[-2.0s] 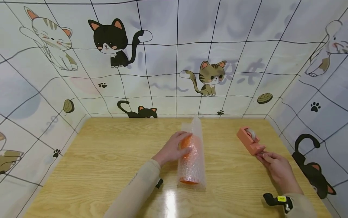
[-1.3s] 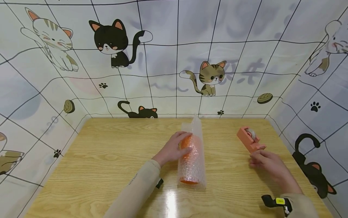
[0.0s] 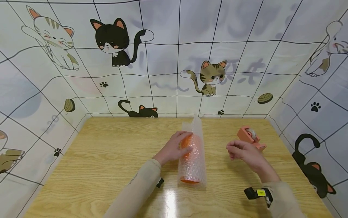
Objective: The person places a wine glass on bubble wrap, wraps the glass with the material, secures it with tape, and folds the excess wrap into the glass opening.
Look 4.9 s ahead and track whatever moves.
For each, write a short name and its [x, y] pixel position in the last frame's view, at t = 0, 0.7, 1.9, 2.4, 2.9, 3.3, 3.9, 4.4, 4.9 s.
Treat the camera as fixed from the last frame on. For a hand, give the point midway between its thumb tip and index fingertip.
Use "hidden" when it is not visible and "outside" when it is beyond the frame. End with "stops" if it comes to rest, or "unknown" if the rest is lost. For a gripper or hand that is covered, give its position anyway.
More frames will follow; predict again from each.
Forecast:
piece of clear tape: [227, 148] [208, 143] [191, 140] hidden hidden hidden hidden hidden hidden
right hand: [230, 148] [212, 145] [196, 141] stops

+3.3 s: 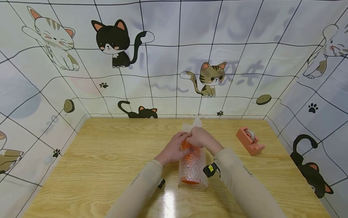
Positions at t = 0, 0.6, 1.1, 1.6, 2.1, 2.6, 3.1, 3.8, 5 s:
right hand: [193, 141] [193, 142] [193, 142] [194, 143] [198, 144] [199, 144] stops

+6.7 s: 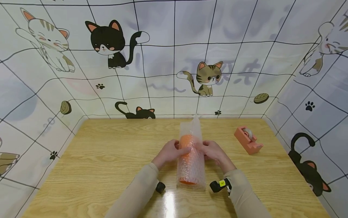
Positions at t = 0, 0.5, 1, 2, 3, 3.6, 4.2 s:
orange glass in bubble wrap: [190, 157] [190, 158] [190, 157] [189, 152] [188, 145] stops
left hand: [187, 146] [187, 144] [186, 143] [185, 136] [184, 135] [183, 135] [184, 138]
right hand: [199, 144] [198, 145] [198, 142] [198, 137] [198, 135] [197, 138] [197, 143]

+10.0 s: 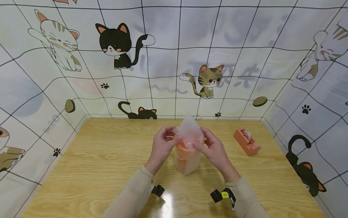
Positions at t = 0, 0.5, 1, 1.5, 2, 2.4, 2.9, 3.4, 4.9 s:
left hand: [181, 132] [183, 132] [186, 133] [183, 137] [186, 139] [188, 137] [188, 137] [188, 138] [190, 140]

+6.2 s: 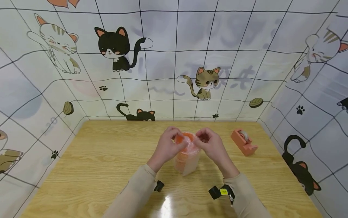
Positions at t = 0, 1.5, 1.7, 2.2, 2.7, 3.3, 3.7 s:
left hand: [188, 141] [188, 155] stops

